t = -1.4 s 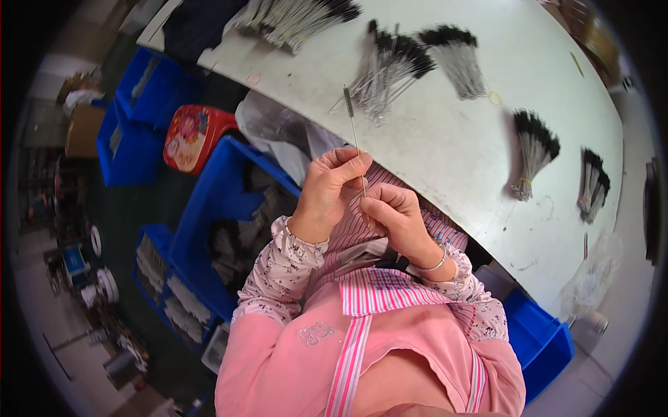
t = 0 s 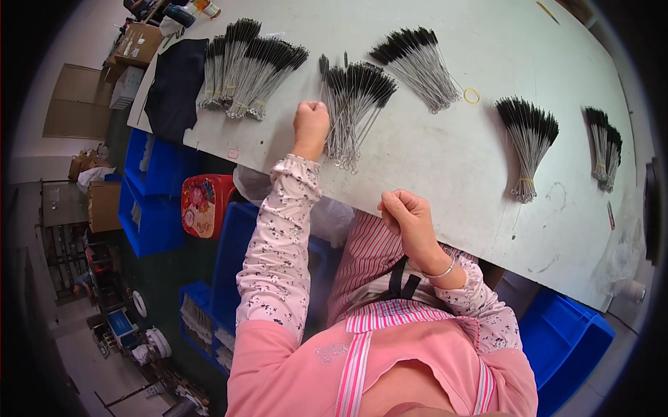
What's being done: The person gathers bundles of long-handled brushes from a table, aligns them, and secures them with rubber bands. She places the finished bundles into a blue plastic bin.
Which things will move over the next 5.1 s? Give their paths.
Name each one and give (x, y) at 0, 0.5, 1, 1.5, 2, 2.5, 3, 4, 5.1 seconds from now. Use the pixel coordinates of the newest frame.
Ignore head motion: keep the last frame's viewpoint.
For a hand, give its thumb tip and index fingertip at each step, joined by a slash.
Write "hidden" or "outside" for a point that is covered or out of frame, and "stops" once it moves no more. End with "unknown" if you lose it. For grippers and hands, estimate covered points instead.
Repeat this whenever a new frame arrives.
large bunch of black-tipped wire brushes: (353, 106) (349, 106) (341, 113) (345, 109) (347, 107) (345, 110) (335, 117) stops
small bunch of black-tipped wire brushes: (420, 68) (420, 68) (420, 68) (420, 68) (420, 68) (419, 69) (421, 64) (442, 62) (436, 65)
left hand: (325, 100)/(318, 104) (335, 119)/(303, 102) (309, 122)/(312, 107) (336, 117)/(296, 101) (368, 141)/(311, 104) (364, 137)/(306, 105) (457, 132)/(436, 89) (457, 135)/(443, 92) (460, 131)/(445, 92)
right hand: (389, 192)/(382, 207) (368, 140)/(370, 124) (366, 145)/(367, 132) (368, 151)/(361, 132) (403, 117)/(406, 114) (425, 98)/(432, 96) (446, 83)/(452, 68) (450, 82)/(463, 76) (452, 69)/(463, 68)

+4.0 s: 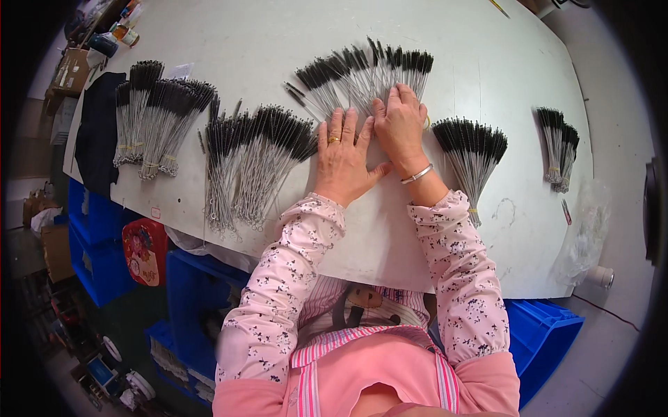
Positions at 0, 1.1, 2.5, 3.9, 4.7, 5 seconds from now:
large bunch of black-tipped wire brushes: (250, 158) (250, 158) (250, 158) (265, 144) (254, 118) (265, 156)
small bunch of black-tipped wire brushes: (365, 79) (358, 85) (356, 84) (365, 91) (364, 107) (353, 152)
left hand: (386, 163)/(366, 116) (389, 160)/(369, 116) (381, 157)/(354, 118) (285, 176)/(218, 150) (242, 156)/(238, 147) (273, 178)/(283, 162)
right hand: (376, 101)/(392, 90) (377, 86)/(392, 82) (373, 94)/(385, 85) (373, 109)/(384, 91) (376, 131)/(379, 126) (341, 155)/(344, 155)

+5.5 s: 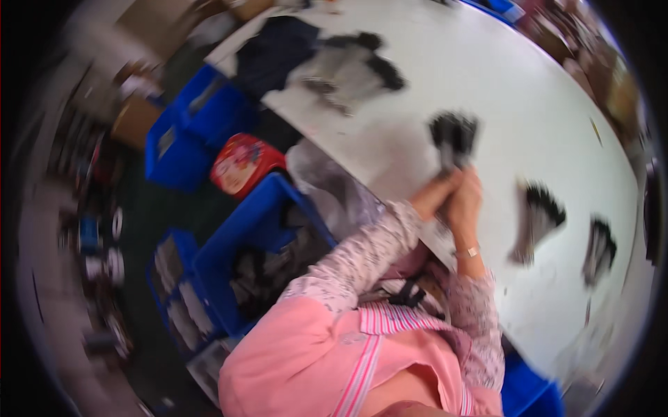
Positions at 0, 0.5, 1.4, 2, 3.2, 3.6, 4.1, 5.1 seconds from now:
large bunch of black-tipped wire brushes: (453, 154) (462, 169) (448, 174) (449, 174) (447, 178) (470, 196) (447, 232) (431, 272)
left hand: (456, 171)/(466, 173) (483, 161)/(488, 165) (455, 147)/(475, 141) (467, 153)/(472, 145) (453, 157)/(464, 161) (457, 183)/(470, 185) (438, 264)/(458, 240) (421, 323)/(450, 302)
right hand: (455, 177)/(454, 175) (480, 177)/(475, 173) (453, 140)/(464, 143) (456, 137)/(456, 132) (444, 165)/(457, 166) (456, 208)/(469, 215) (479, 266)/(503, 244) (457, 235)/(429, 215)

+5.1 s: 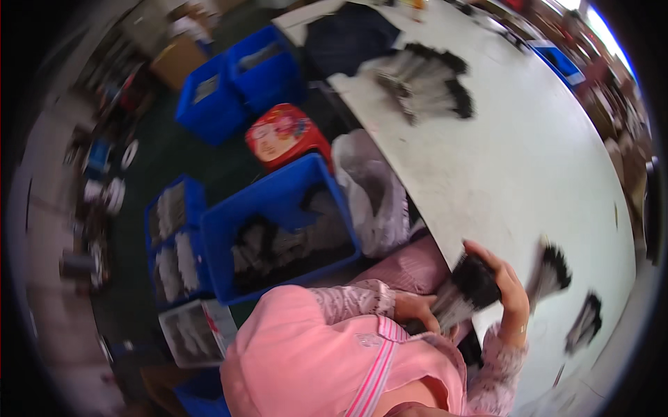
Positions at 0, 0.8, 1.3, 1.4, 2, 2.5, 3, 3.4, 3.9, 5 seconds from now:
large bunch of black-tipped wire brushes: (461, 294) (433, 231) (437, 223) (446, 223) (465, 229) (477, 255) (469, 234) (497, 233) (437, 260) (443, 236)
yellow rubber band: hidden hidden (499, 221) (480, 229) (482, 250) hidden hidden hidden hidden hidden
left hand: (436, 338)/(461, 325) (429, 256)/(429, 246) (435, 246)/(440, 234) (440, 243)/(447, 229) (450, 244)/(459, 231) (433, 268)/(445, 252) (481, 262)/(480, 249) (463, 278)/(471, 235) (456, 278)/(454, 273) (437, 246)/(443, 230)
right hand: (497, 267)/(471, 243) (539, 234)/(537, 234) (509, 222)/(505, 226) (496, 229)/(492, 231) (497, 250)/(490, 257) (435, 290)/(443, 274) (445, 271)/(459, 253) (476, 289)/(472, 273) (481, 294)/(454, 295) (461, 241)/(449, 251)

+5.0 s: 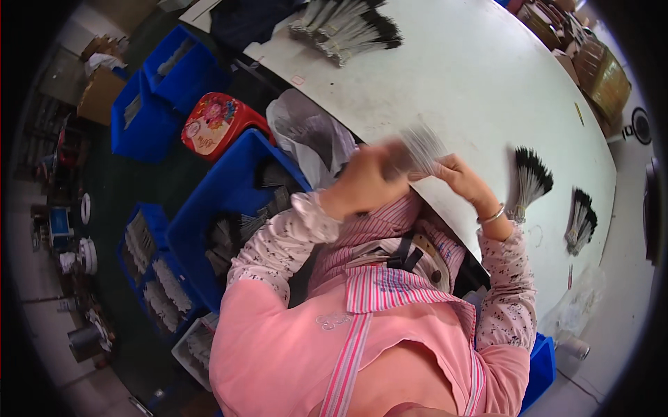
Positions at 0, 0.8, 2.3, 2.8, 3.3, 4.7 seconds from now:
large bunch of black-tipped wire brushes: (402, 156) (399, 165) (580, 215) (570, 215) stops
thick banded bundle of wire brushes: hidden hidden hidden (272, 180) (271, 179) (264, 152)
left hand: (400, 175)/(402, 156) (408, 168)/(405, 157) (363, 158)/(359, 131) (233, 221)/(228, 220) (292, 198)/(275, 203) (299, 180)/(267, 171)
right hand: (425, 163)/(416, 178) (420, 180)/(429, 125) (559, 220)/(567, 224) (571, 198)/(575, 202) (400, 158)/(393, 151) (358, 193)/(358, 188)

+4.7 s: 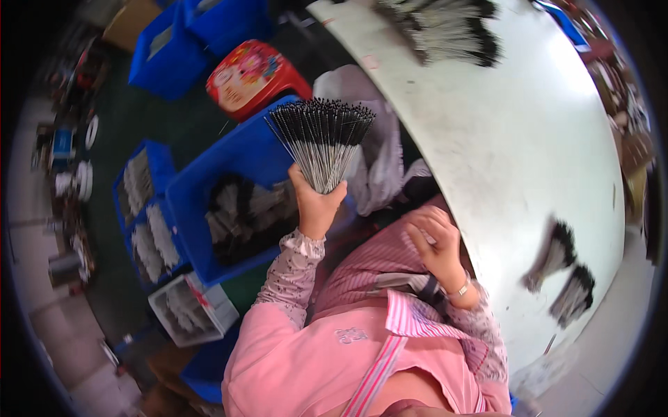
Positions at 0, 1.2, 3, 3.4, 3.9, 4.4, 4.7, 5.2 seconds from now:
thick banded bundle of wire brushes: (322, 149) (544, 226) (525, 238) (523, 243) (539, 251) (545, 257) (551, 259) (548, 270)
left hand: (344, 182)/(309, 160) (519, 216)/(514, 217) (509, 235)/(508, 239) (509, 239)/(507, 241) (522, 247)/(517, 250) (516, 254)/(519, 230) (505, 250)/(509, 228) (498, 250)/(499, 241)
right hand: (411, 226)/(413, 221) (505, 254)/(514, 247) (502, 253)/(519, 244) (501, 273)/(508, 259) (508, 263)/(515, 258) (496, 282)/(506, 271) (483, 278)/(491, 278) (489, 278)/(491, 278)

